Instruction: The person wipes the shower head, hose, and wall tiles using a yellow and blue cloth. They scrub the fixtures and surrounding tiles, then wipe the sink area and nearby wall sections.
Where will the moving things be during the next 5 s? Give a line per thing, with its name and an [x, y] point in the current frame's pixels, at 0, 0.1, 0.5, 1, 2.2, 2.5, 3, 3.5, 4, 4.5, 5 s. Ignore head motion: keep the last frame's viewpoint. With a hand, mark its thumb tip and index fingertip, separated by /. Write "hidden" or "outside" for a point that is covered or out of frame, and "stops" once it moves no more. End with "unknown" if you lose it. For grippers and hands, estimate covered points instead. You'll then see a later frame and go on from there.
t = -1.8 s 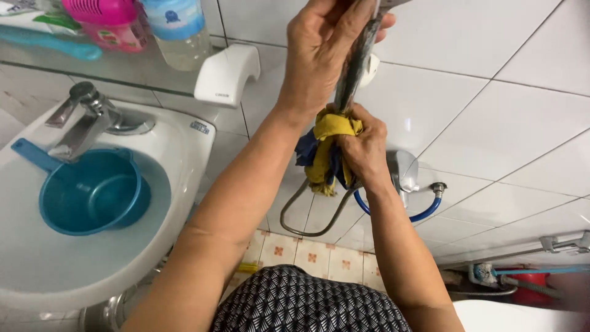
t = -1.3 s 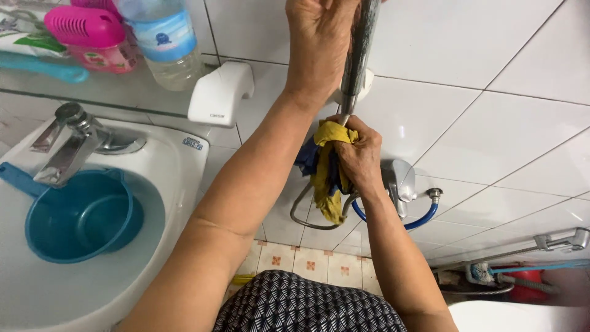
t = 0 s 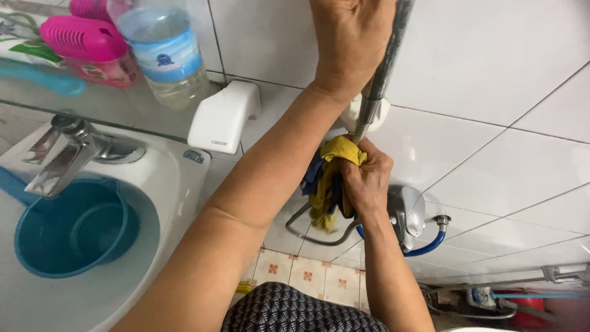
yellow and blue cloth: [329, 178] [327, 180] [330, 175] [330, 194] [379, 98] [357, 152] [348, 167] [319, 170] [368, 60] [363, 82] [351, 96]
chrome handheld shower head with hose: [394, 32] [395, 31] [406, 33] [407, 52] [421, 12] [410, 29] [402, 39] [427, 28] [428, 21] [417, 45] [412, 40]
left hand: outside/[383, 21] outside/[381, 20] outside/[408, 19] [403, 45]/[420, 26] [364, 117]/[367, 77] [365, 113]/[368, 71] [364, 122]/[363, 82] [337, 162]/[325, 123] [384, 61]/[371, 27] [375, 97]/[366, 65] [362, 107]/[356, 75]
right hand: [351, 154]/[342, 141] [350, 155]/[342, 143] [347, 152]/[344, 140] [345, 173]/[340, 160] [422, 63]/[444, 23] [383, 121]/[402, 91] [359, 133]/[380, 107] [377, 166]/[387, 109] [401, 69]/[421, 29] [408, 80]/[418, 45] [402, 77]/[402, 49]

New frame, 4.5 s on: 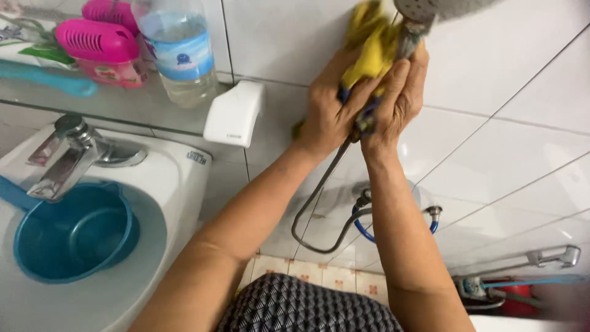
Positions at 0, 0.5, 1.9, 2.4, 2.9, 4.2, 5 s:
yellow and blue cloth: [367, 63] [355, 77] outside [483, 16] outside outside outside
chrome handheld shower head with hose: [413, 30] [409, 25] [420, 21] outside outside [427, 24] [429, 22]
left hand: [378, 76]/[369, 48] [365, 87]/[360, 58] [398, 11]/outside outside outside [413, 89]/[403, 55] [404, 85]/[400, 52]
right hand: [405, 62]/[412, 31] [400, 59]/[398, 35] outside outside outside outside outside

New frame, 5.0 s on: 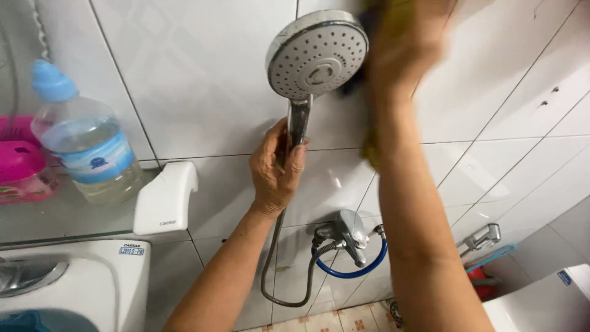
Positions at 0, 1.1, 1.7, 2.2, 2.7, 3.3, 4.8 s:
yellow and blue cloth: [376, 51] [326, 144] [355, 161] [371, 154] [329, 163] [310, 151] [306, 167]
chrome handheld shower head with hose: [302, 97] [296, 100] [296, 99] [296, 99] [296, 104] stops
left hand: [302, 144]/[294, 118] [273, 144]/[286, 123] [273, 144]/[288, 125] [275, 146]/[293, 130] [272, 144]/[290, 128] [274, 145]/[290, 133] [271, 146]/[288, 132]
right hand: [396, 14]/outside [327, 147]/[333, 135] [352, 156]/[363, 146] [365, 149]/[383, 142] [350, 160]/[361, 151] [307, 150]/[309, 142] [305, 162]/[311, 153]

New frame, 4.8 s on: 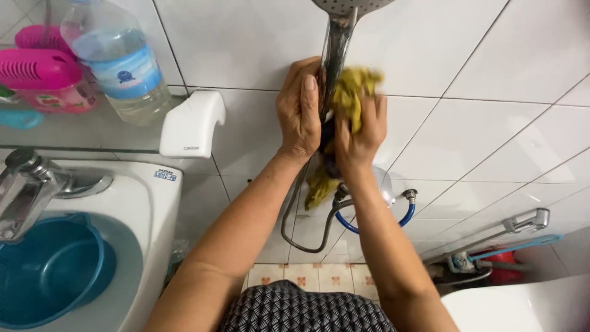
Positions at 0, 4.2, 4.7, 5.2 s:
chrome handheld shower head with hose: [343, 20] [357, 11] [360, 36] [351, 51]
right hand: [345, 104]/[353, 93] [320, 76]/[329, 72] [382, 40]/[377, 22] [365, 58]/[358, 39]

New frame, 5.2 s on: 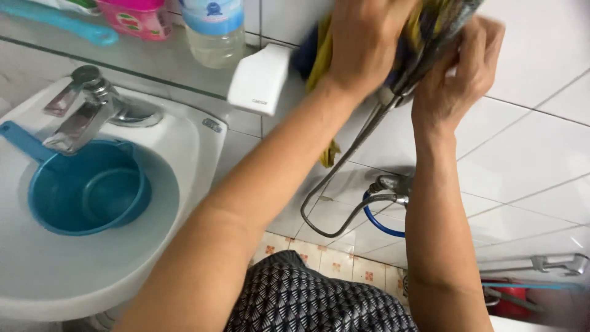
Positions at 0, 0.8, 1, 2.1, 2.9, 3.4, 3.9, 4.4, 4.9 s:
yellow and blue cloth: hidden [439, 133] [451, 63] [472, 49] [499, 64] [450, 91] [499, 90] [493, 101] [412, 125]
chrome handheld shower head with hose: [452, 23] outside stops
right hand: [461, 35]/[465, 10] [467, 103]/[478, 84] [464, 69]/[491, 22] [510, 31]/[506, 19] [481, 13]/[501, 0] outside [584, 35]/outside [551, 71]/[569, 62] [429, 100]/[439, 89]

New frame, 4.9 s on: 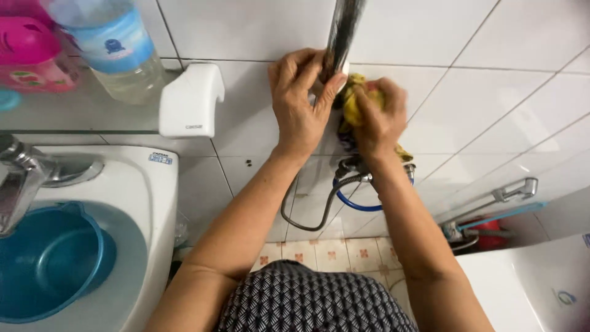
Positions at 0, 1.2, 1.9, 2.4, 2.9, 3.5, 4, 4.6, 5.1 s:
yellow and blue cloth: [358, 111] [319, 131] [313, 53] [313, 55] [305, 47] [306, 54] [313, 126] [390, 184] [386, 181]
left hand: [345, 72]/[331, 51] [322, 144]/[303, 107] [312, 68]/[299, 45] [315, 65]/[298, 45] [307, 60]/[295, 43] [300, 71]/[295, 55] [305, 137]/[304, 130] [369, 184]/[370, 162] [363, 178]/[368, 162]
right hand: [368, 82]/[373, 70] [361, 127]/[340, 125] [349, 83]/[341, 64] [347, 83]/[339, 69] [342, 85]/[339, 68] [346, 87]/[341, 63] [316, 155]/[337, 125] [396, 158]/[405, 150] [382, 147]/[390, 142]

